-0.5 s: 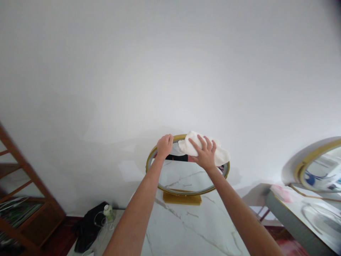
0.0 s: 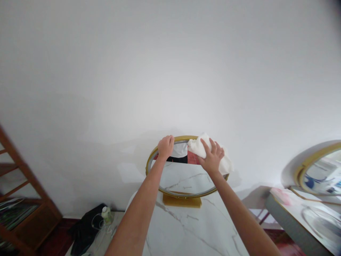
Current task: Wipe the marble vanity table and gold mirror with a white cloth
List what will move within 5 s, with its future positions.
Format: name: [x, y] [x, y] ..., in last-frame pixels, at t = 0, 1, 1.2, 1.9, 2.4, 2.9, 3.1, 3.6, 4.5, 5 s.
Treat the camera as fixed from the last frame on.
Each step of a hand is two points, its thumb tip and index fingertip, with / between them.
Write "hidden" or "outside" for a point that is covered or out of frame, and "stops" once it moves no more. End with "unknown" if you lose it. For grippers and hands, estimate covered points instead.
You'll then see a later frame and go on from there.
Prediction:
white cloth: [209, 152] [207, 153] [202, 150] [201, 150] [199, 149] [181, 156] [179, 158] stops
left hand: [173, 137]/[173, 142] [173, 138]/[173, 143] [173, 138]/[174, 142] [172, 138]/[174, 141] [150, 151]/[155, 152] stops
right hand: [198, 153]/[202, 141] [195, 152]/[199, 140] [188, 153]/[189, 140] [188, 150]/[192, 138] [187, 151]/[191, 139] [171, 160]/[165, 149] [169, 164]/[160, 155] [167, 164]/[157, 155] [168, 163]/[159, 153] [168, 163]/[160, 153]

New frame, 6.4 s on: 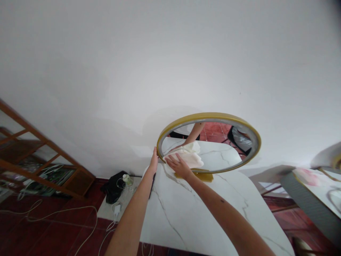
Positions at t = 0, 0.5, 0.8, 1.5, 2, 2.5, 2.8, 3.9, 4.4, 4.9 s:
white cloth: [184, 164] [181, 159] [189, 169] [213, 189] [198, 183] [192, 185] [191, 187] [201, 179] [219, 181] [211, 179]
left hand: [155, 148]/[161, 146] [155, 148]/[161, 147] [155, 148]/[162, 146] [156, 156]/[160, 153] [172, 168]/[177, 167] [172, 168]/[177, 166] [174, 169]/[178, 167] [174, 168]/[178, 167] [175, 170]/[180, 168] [178, 169]/[183, 168]
right hand: [173, 167]/[165, 162] [170, 164]/[162, 159] [177, 171]/[170, 166] [199, 186]/[191, 176] [205, 178]/[204, 171] [197, 175]/[195, 173] [196, 174]/[193, 172] [187, 178]/[181, 172] [204, 179]/[196, 173] [198, 177]/[192, 173]

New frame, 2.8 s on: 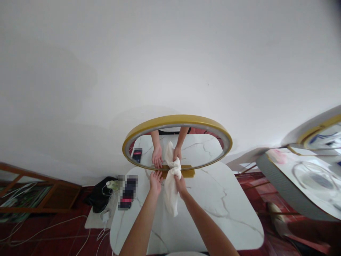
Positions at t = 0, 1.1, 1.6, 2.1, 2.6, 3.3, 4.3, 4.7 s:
white cloth: [172, 188] [182, 178] [199, 178] [192, 176] [199, 178] [217, 182] [230, 156] [239, 148]
left hand: [154, 172]/[158, 169] [154, 171]/[159, 169] [156, 172]/[161, 170] [159, 171]/[164, 169] [170, 171]/[174, 170] [173, 172]/[177, 171] [219, 140]/[233, 126] [222, 141]/[230, 128]
right hand: [176, 174]/[175, 171] [167, 179]/[161, 175] [185, 177]/[177, 173] [179, 177]/[172, 174] [187, 178]/[179, 173] [206, 179]/[196, 170] [232, 152]/[238, 140] [226, 146]/[234, 132]

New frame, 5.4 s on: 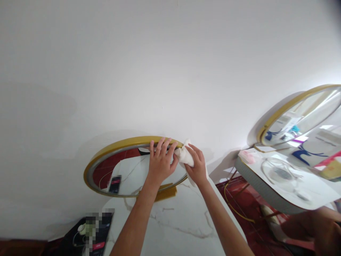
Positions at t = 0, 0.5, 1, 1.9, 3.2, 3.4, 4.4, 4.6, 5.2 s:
white cloth: [190, 160] [195, 182] [192, 181] [188, 191] [177, 204] [178, 205] [171, 211] [166, 213] [151, 216]
left hand: [175, 155]/[177, 144] [181, 183]/[187, 173] [176, 183]/[177, 184] [176, 186]/[178, 184] [162, 193]/[164, 190] [161, 194]/[164, 191] [145, 198]/[146, 194] [140, 199]/[139, 194] [135, 199]/[136, 194]
right hand: [186, 160]/[187, 148] [195, 174]/[197, 163] [192, 175]/[196, 165] [189, 180]/[193, 174] [175, 192]/[175, 186] [176, 192]/[177, 186] [173, 192]/[176, 189] [170, 192]/[172, 191] [156, 195]/[157, 196]

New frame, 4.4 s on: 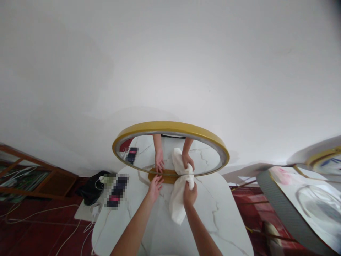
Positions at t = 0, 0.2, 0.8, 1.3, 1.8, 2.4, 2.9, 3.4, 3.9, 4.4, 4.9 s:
white cloth: [180, 197] [174, 197] [161, 193] [164, 195] [169, 189] [191, 191] [174, 186] [189, 189] [152, 177] [161, 183] [160, 183]
left hand: [158, 177]/[159, 174] [153, 176]/[153, 171] [149, 175]/[150, 170] [150, 175]/[150, 170] [151, 174]/[152, 169] [149, 175]/[150, 170] [148, 175]/[150, 170] [142, 174]/[144, 170] [130, 172]/[133, 167] stops
right hand: [186, 182]/[189, 180] [182, 180]/[183, 180] [168, 178]/[168, 179] [172, 179]/[173, 178] [157, 189]/[153, 182] [179, 184]/[172, 181] [162, 182]/[158, 179] [176, 185]/[171, 179] [140, 180]/[137, 172] [150, 179]/[146, 175] [149, 179]/[145, 175]

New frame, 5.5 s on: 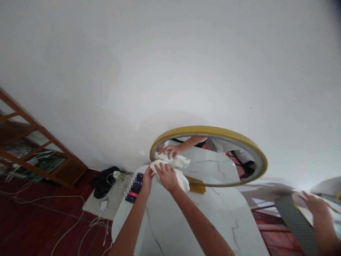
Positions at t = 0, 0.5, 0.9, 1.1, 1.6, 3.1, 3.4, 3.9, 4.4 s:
white cloth: [170, 176] [176, 185] [169, 175] [175, 184] [168, 161] [181, 223] [186, 234] [188, 220] [190, 229]
left hand: [151, 168]/[153, 165] [150, 167]/[154, 163] [150, 168]/[153, 165] [150, 167]/[153, 164] [146, 162]/[149, 156] [170, 220]/[174, 210] [174, 242]/[181, 229] [177, 222]/[183, 213] [181, 237]/[185, 223]
right hand: [160, 174]/[155, 166] [166, 177]/[161, 171] [161, 171]/[155, 162] [166, 176]/[161, 170] [161, 159]/[155, 148] [180, 224]/[177, 206] [187, 249]/[184, 228] [191, 230]/[186, 213] [195, 244]/[188, 223]

